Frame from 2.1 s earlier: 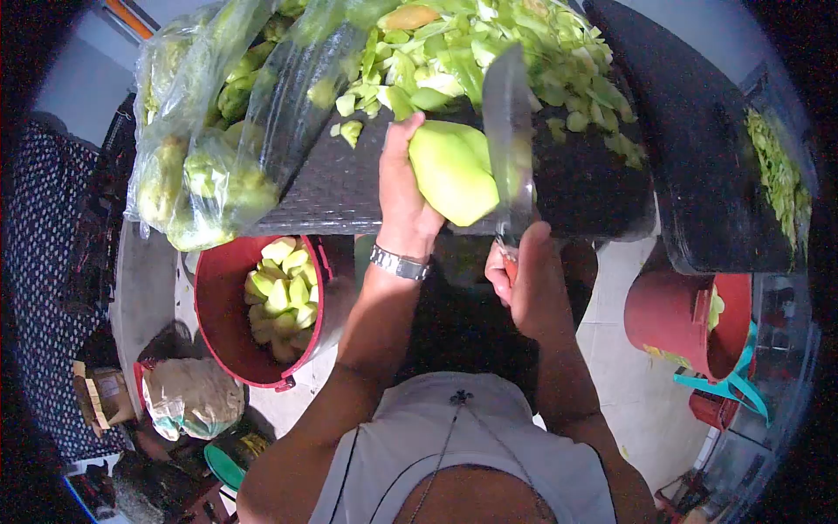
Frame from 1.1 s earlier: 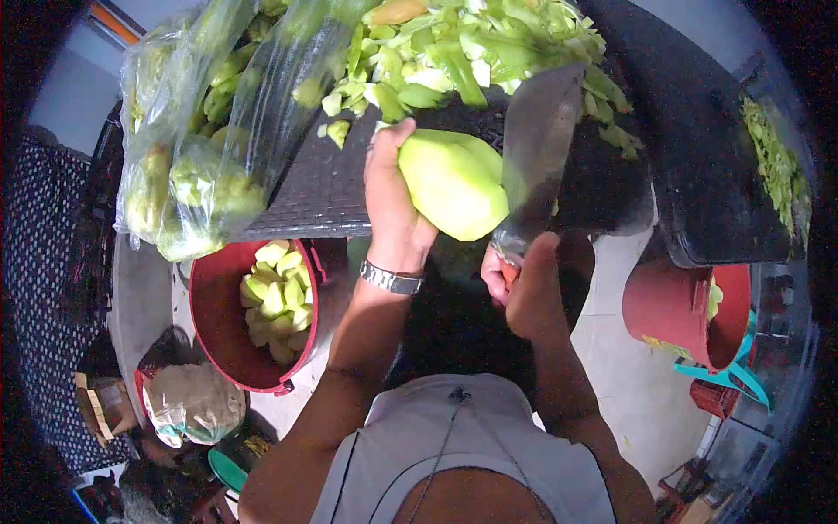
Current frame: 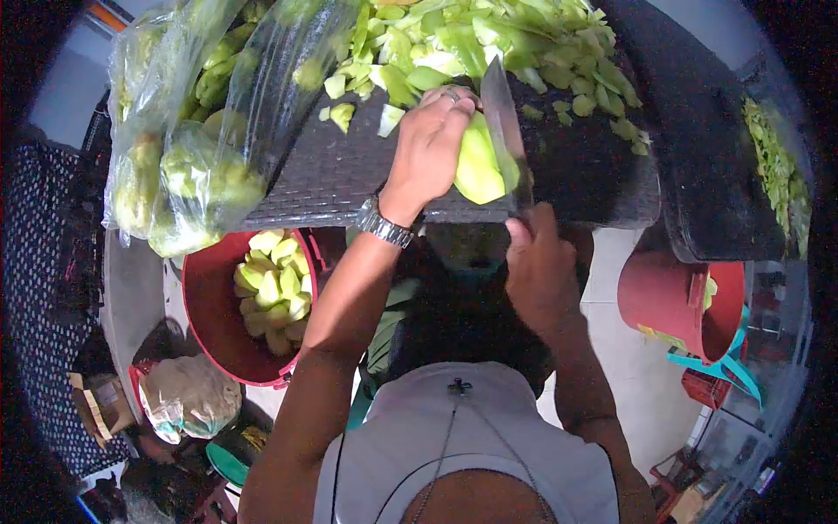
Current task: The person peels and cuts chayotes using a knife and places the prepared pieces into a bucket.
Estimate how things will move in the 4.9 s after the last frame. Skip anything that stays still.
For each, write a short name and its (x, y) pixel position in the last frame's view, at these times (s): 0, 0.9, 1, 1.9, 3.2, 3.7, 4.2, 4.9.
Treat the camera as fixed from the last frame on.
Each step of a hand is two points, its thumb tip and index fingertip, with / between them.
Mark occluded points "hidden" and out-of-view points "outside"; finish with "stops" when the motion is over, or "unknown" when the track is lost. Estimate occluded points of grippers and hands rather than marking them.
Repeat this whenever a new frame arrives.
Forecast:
large knife with reddish handle: (508, 147) (516, 138) (516, 137) (499, 132) (481, 193) (480, 166) (521, 118) (523, 90)
peeled chayote / chayote half: (481, 160) (488, 157) (486, 156) (476, 150) (472, 171) (466, 148) (492, 118) (491, 115)
left hand: (467, 108)/(472, 112) (463, 107)/(472, 111) (465, 114)/(470, 112) (362, 55)/(360, 41) (524, 118)/(483, 93) (509, 102)/(463, 91) (458, 143)/(468, 82) (482, 146)/(485, 80)
right hand: (512, 224)/(525, 223) (506, 221)/(525, 212) (506, 221)/(525, 214) (507, 214)/(522, 195) (484, 249)/(466, 267) (492, 221)/(478, 243) (580, 162)/(558, 138) (553, 94)/(577, 103)

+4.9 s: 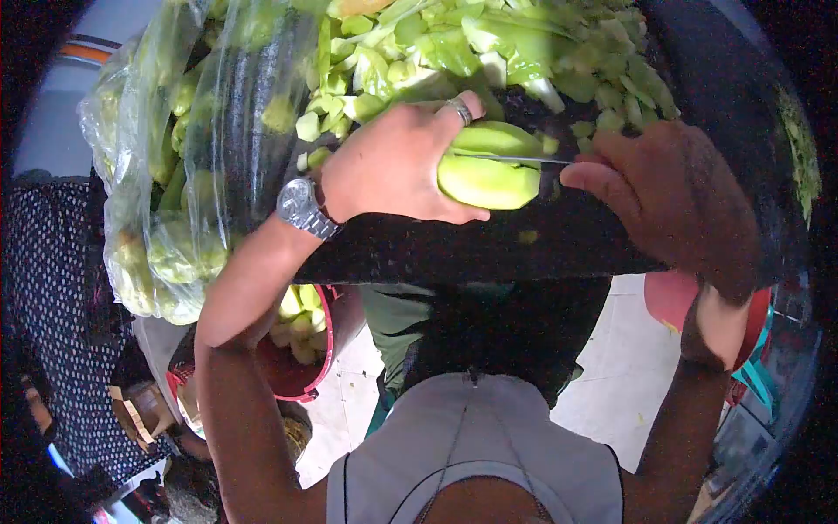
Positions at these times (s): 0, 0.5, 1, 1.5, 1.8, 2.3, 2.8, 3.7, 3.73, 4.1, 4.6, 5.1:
large knife with reddish handle: (524, 160) (547, 176) (559, 159) (573, 139) (732, 145) (619, 86) (386, 238) (409, 186) (414, 176) (476, 164) (440, 304) (452, 317)
peeled chayote / chayote half: (487, 170) (487, 172) (518, 169) (416, 197) (454, 173) (390, 204) (425, 168) (380, 220) (381, 222) (437, 261) (464, 326) (457, 363)
left hand: (477, 210)/(479, 120) (480, 214)/(475, 124) (538, 183)/(518, 124) (436, 212)/(363, 161) (474, 195)/(430, 151) (357, 202)/(411, 126) (342, 173)/(393, 129) (383, 222)/(395, 177) (388, 227)/(390, 178) (430, 297)/(419, 188) (480, 339)/(503, 289) (475, 377)/(506, 331)
right hand: (565, 176)/(600, 172) (556, 182)/(583, 182) (553, 214)/(572, 210) (613, 207)/(585, 232) (675, 238)/(666, 223) (601, 194)/(605, 182) (451, 316)/(501, 209) (455, 283)/(504, 195) (457, 278)/(503, 195) (510, 273)/(538, 203) (514, 343)/(534, 243) (533, 343)/(546, 263)

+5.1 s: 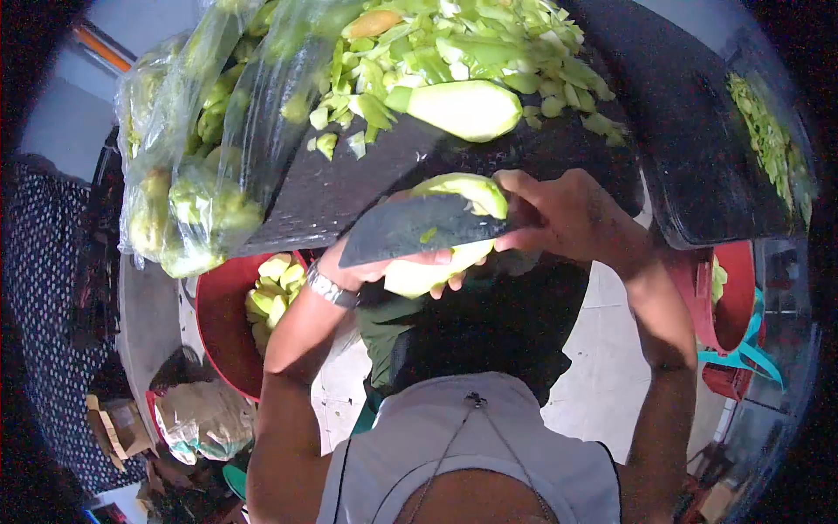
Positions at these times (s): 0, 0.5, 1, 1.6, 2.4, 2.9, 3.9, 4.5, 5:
large knife with reddish handle: (432, 227) (469, 63) (479, 35) (487, 122) (481, 165) (480, 172) (468, 176) (470, 174) (475, 161)
peeled chayote / chayote half: (439, 255) (391, 146) (340, 124) (396, 137) (413, 150) (423, 158) (413, 173) (412, 153) (425, 163)
left hand: (456, 258)/(479, 229) (402, 147)/(427, 123) (298, 112)/(373, 76) (361, 105)/(406, 95) (372, 114)/(417, 108) (379, 121)/(424, 116) (409, 159)/(424, 152) (376, 136)/(414, 120) (396, 141)/(429, 125)
right hand: (506, 248)/(502, 174) (506, 88)/(519, 74) (525, 103)/(528, 86) (495, 172)/(488, 184) (486, 252)/(496, 213) (492, 214)/(487, 219) (478, 219)/(478, 224) (483, 224)/(480, 212) (485, 218)/(479, 201)

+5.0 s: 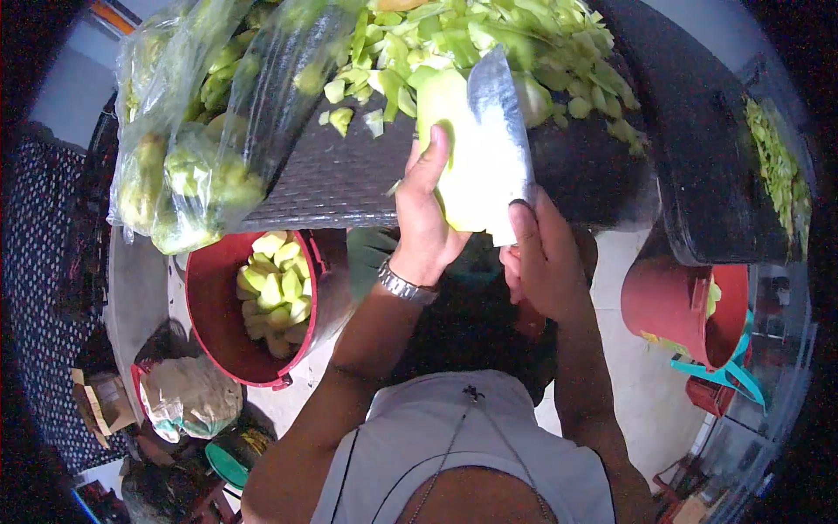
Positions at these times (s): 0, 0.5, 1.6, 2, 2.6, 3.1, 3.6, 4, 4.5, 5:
large knife with reddish handle: (505, 155) (507, 160) (500, 193) (503, 180) (492, 186) (493, 191) (429, 190) (419, 192) (423, 184) (431, 187)
peeled chayote / chayote half: (456, 151) (463, 152) (448, 129) (462, 148) (467, 147) (459, 152) (430, 128) stops
left hand: (428, 123)/(463, 111) (450, 137)/(462, 113) (463, 134)/(461, 100) (480, 155)/(469, 122) (476, 151)/(468, 124) (461, 151)/(459, 131) (358, 110)/(434, 79) (369, 109)/(443, 90) (367, 127)/(437, 99) (347, 120)/(419, 78)
right hand: (511, 216)/(504, 196) (515, 203)/(497, 197) (510, 244)/(500, 234) (510, 221)/(491, 215) (494, 218)/(485, 224) (510, 235)/(495, 230) (474, 249)/(498, 231) (465, 248)/(491, 236) (462, 248)/(492, 233) (474, 244)/(498, 233)

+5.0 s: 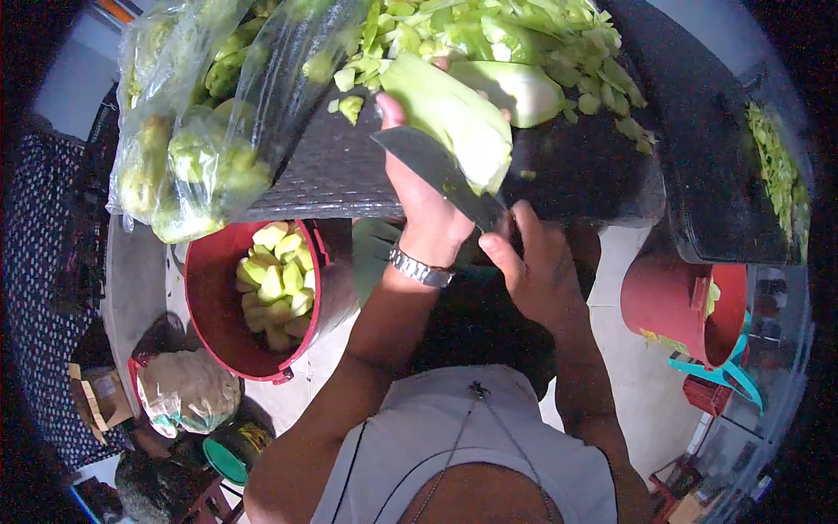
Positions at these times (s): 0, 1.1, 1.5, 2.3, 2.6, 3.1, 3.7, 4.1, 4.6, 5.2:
large knife with reddish handle: (445, 177) (422, 134) (396, 86) (479, 118) (625, 108) (595, 107) (545, 108) (490, 134) (476, 154) (540, 56)
peeled chayote / chayote half: (450, 121) (440, 136) (396, 106) (393, 107) (297, 242) hidden hidden hidden hidden hidden
peeled chayote half: (515, 93) (515, 93) (515, 93) (515, 93) (515, 93) (533, 91) (521, 99) (514, 109) (507, 159) (453, 104)
left hand: (365, 105)/(437, 66) (385, 147)/(422, 101) (342, 93)/(389, 66) (343, 90)/(386, 67) (299, 290)/(295, 215) (504, 146)/(522, 97) (534, 105)/(544, 76) (523, 133)/(539, 98) (516, 142)/(532, 133) (479, 86)/(474, 79)
right hand: (488, 234)/(511, 225) (466, 196)/(486, 177) (437, 140)/(465, 115) (502, 163)/(489, 170) (613, 192)/(613, 171) (621, 161)/(628, 169) (570, 168)/(608, 116) (534, 180)/(576, 79) (533, 183)/(553, 91) (584, 111)/(593, 91)

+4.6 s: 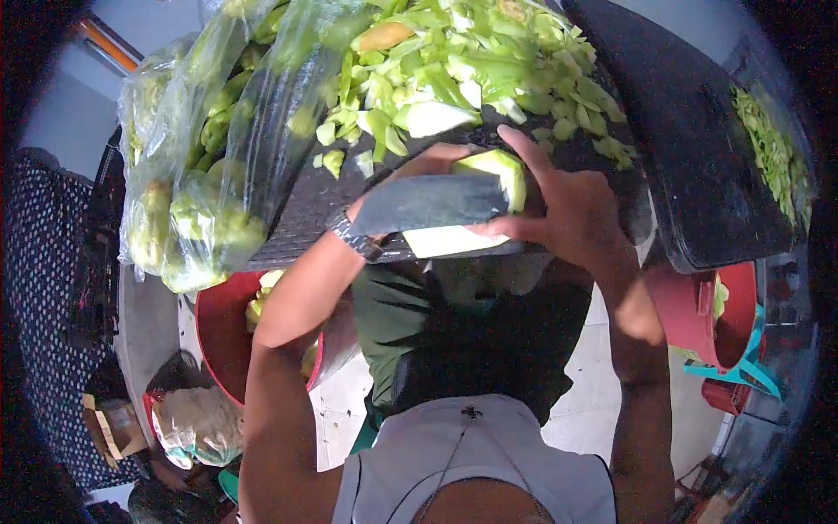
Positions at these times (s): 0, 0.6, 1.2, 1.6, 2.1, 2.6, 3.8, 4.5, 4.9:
large knife with reddish handle: (443, 203) (508, 88) (523, 84) (512, 179) (506, 199) (507, 204) (483, 222) (410, 220) (408, 217)
peeled chayote half: (469, 207) (418, 155) (438, 109) (433, 138) (434, 153) (445, 158) (411, 160) (395, 163) (404, 169)
left hand: (478, 189)/(497, 174) (442, 134)/(440, 125) (361, 104)/(439, 76) (382, 111)/(424, 95) (395, 125)/(429, 113) (410, 124)/(449, 116) (359, 137)/(400, 117) (331, 155)/(396, 124) (347, 160)/(409, 134)
right hand: (502, 224)/(514, 129) (555, 140)/(565, 115) (554, 120)/(532, 142) (529, 214)/(526, 226) (520, 237)/(524, 245) (516, 248)/(519, 251) (507, 271)/(496, 263) (466, 293)/(452, 249) (464, 290)/(448, 246)

